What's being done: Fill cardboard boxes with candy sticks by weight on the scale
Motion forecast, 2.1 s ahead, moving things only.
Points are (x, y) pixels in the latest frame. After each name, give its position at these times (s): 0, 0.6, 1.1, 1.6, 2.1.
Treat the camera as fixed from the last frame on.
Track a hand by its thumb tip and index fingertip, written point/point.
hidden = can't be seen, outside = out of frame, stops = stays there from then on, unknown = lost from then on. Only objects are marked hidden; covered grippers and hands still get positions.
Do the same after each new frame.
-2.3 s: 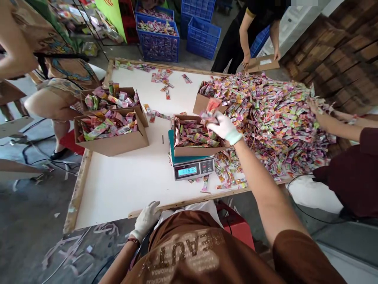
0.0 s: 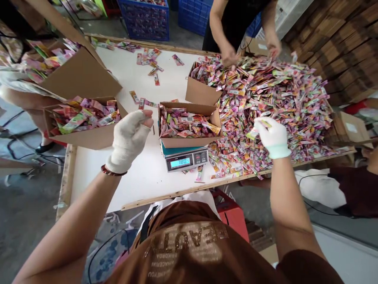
left hand: (151, 121)/(151, 113) (165, 127)/(167, 122) (159, 133)/(161, 127) (146, 148)/(146, 142) (146, 139)/(146, 134)
right hand: (257, 124)/(254, 121) (217, 126)/(220, 119) (235, 123)/(234, 127) unknown

